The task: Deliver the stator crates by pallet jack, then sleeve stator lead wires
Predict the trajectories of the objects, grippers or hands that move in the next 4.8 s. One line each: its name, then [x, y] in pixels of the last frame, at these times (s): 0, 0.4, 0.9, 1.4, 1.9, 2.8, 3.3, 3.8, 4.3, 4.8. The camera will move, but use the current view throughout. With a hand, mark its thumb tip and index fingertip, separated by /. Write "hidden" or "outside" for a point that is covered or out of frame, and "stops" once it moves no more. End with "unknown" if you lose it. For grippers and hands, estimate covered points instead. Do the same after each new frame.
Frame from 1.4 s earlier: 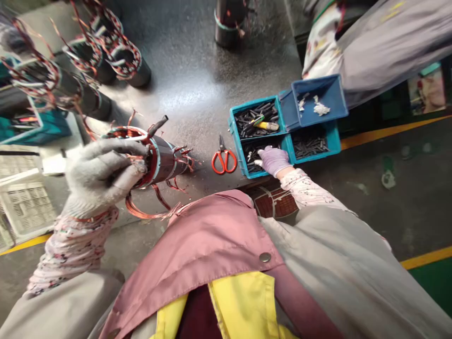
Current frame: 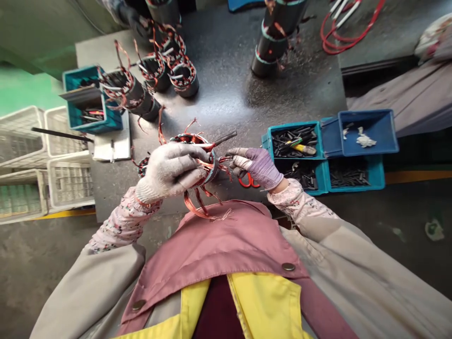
stator with copper windings: [213, 166] [213, 166] [213, 166] [213, 166] [213, 166] [213, 166] [213, 166] [213, 166] [213, 166] [211, 157]
stator with copper windings: [222, 170] [222, 170] [222, 170] [222, 170] [222, 170] [222, 170] [222, 170] [222, 170] [221, 163] [221, 158]
black insulating sleeve: hidden hidden hidden hidden hidden hidden hidden hidden [237, 169] [223, 165]
left hand: [204, 172]/[201, 172] [203, 171]/[202, 171] [203, 172]/[201, 172] [203, 172]/[202, 172] [205, 172]/[201, 172] [205, 172]/[204, 173] [191, 169]/[186, 175] [196, 168]/[192, 172] [197, 173]/[198, 173] [187, 179]/[185, 179]
right hand: [232, 160]/[228, 154] [232, 158]/[231, 157] [223, 167]/[223, 164] [232, 158]/[231, 156] [231, 158]/[231, 158] [234, 158]/[228, 155] [250, 165]/[244, 158] [276, 175]/[277, 174] [232, 165]/[233, 168] [220, 161]/[219, 161]

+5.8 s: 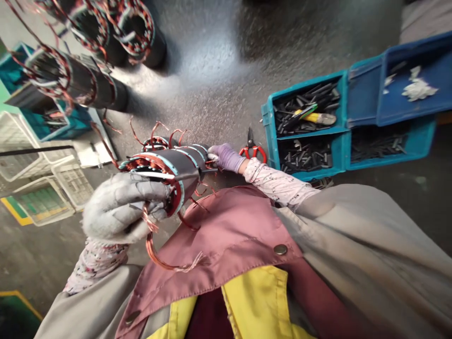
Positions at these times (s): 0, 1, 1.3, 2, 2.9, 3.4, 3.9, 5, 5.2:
stator with copper windings: [157, 181] [154, 192] [156, 201] [151, 202] [158, 183] [157, 183] [154, 196] [154, 202] [147, 216]
stator with copper windings: [186, 165] [189, 175] [189, 175] [189, 175] [186, 163] [185, 163] [189, 196] stops
black insulating sleeve: hidden hidden [278, 118] [215, 152] [215, 161] [208, 170] hidden hidden hidden
left hand: [153, 209]/[146, 222] [166, 201]/[162, 211] [166, 200]/[170, 203] [169, 204]/[169, 203] [160, 210]/[149, 222] [167, 213]/[149, 213] [138, 191]/[122, 169] [151, 202]/[162, 194] [101, 191]/[102, 187]
right hand: [210, 158]/[207, 161] [277, 109]/[279, 109] [273, 114]/[272, 112] [210, 162]/[209, 160] [222, 164]/[215, 163] [208, 164]/[211, 173] [216, 191]/[181, 160] [179, 204]/[152, 188] [155, 210]/[153, 182]

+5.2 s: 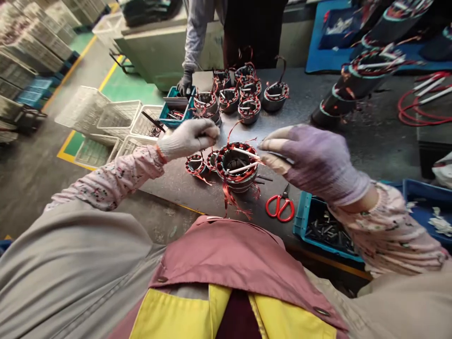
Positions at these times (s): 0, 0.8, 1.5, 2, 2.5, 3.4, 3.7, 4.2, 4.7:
left hand: [217, 142]/[216, 142] [230, 174]/[232, 167] [248, 146]/[241, 155] [247, 191]/[246, 189] [198, 183]/[198, 187] [232, 162]/[236, 157] [245, 172]/[240, 173] [241, 177]/[241, 175] [228, 179]/[225, 179]
right hand: [257, 158]/[255, 150] [246, 153]/[240, 152] [243, 177]/[240, 159] [214, 133]/[213, 144] [262, 161]/[260, 159] [247, 170]/[247, 168] [242, 186]/[243, 172] stops

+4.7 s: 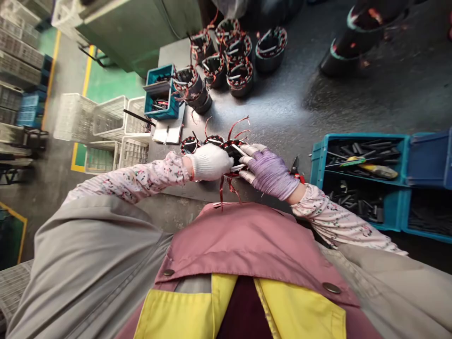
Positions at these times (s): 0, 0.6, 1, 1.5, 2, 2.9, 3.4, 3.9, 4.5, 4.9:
stator with copper windings: [234, 157] [235, 160] [225, 133] [227, 125] stops
stator with copper windings: hidden hidden [230, 157] [234, 158] [234, 160] [236, 164] [236, 163] [238, 162] [236, 161] [234, 161]
left hand: [226, 169]/[223, 168] [240, 181]/[238, 178] [228, 132]/[230, 139] [240, 134]/[239, 134] [228, 139]/[231, 134] [220, 181]/[220, 180] [227, 172]/[234, 169] [227, 161]/[229, 158] [213, 152]/[205, 153] [229, 185]/[231, 179]
right hand: [239, 172]/[239, 160] [232, 136]/[225, 139] [271, 124]/[262, 129] [237, 152]/[237, 149] [250, 146]/[246, 146] [232, 178]/[232, 176] [226, 147]/[232, 153] [240, 157]/[237, 155] [232, 165]/[236, 166] [239, 175]/[238, 166]

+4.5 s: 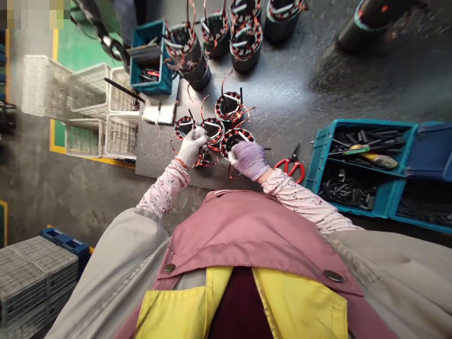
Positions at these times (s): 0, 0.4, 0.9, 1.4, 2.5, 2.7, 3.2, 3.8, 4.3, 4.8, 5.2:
stator with copper windings: [237, 145] [235, 144] [238, 145] [239, 144] [244, 136] [280, 124] [261, 126] stops
stator with copper windings: hidden hidden hidden hidden [236, 152] [236, 152] [238, 152] [240, 163] stops
left hand: [212, 133]/[202, 134] [227, 170]/[230, 164] [231, 157]/[226, 158] [244, 151]/[239, 153] [203, 146]/[203, 149] [233, 141]/[235, 137] [225, 148]/[225, 147] [233, 151]/[236, 141] [232, 152]/[230, 151] [246, 160]/[244, 162] [234, 171]/[233, 169]
right hand: [232, 149]/[236, 151] [238, 160]/[237, 150] [238, 162]/[237, 151] unknown

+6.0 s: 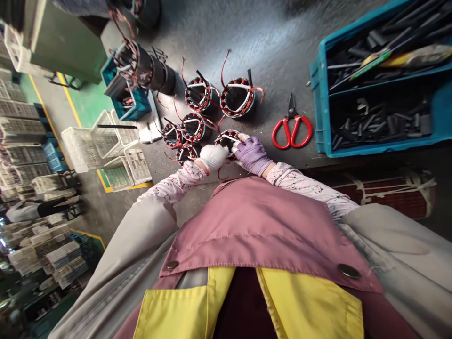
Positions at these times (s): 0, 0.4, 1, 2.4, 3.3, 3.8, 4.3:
stator with copper windings: [229, 146] [228, 146] [227, 146] [214, 144] [212, 148] stops
green-handled metal tool: [367, 66] [367, 66] [367, 66] [367, 66] [355, 71] [231, 161] [158, 149]
left hand: [227, 161]/[223, 156] [229, 144]/[230, 153] [227, 142]/[227, 143] [268, 112]/[271, 104] [238, 150]/[239, 141] [245, 171]/[248, 152] [180, 176]/[197, 176]
right hand: [234, 157]/[232, 151] [232, 156]/[231, 153] [233, 161]/[230, 155] [373, 95]/[354, 100] [365, 81]/[369, 78] [221, 160]/[237, 159] [164, 141]/[182, 145]

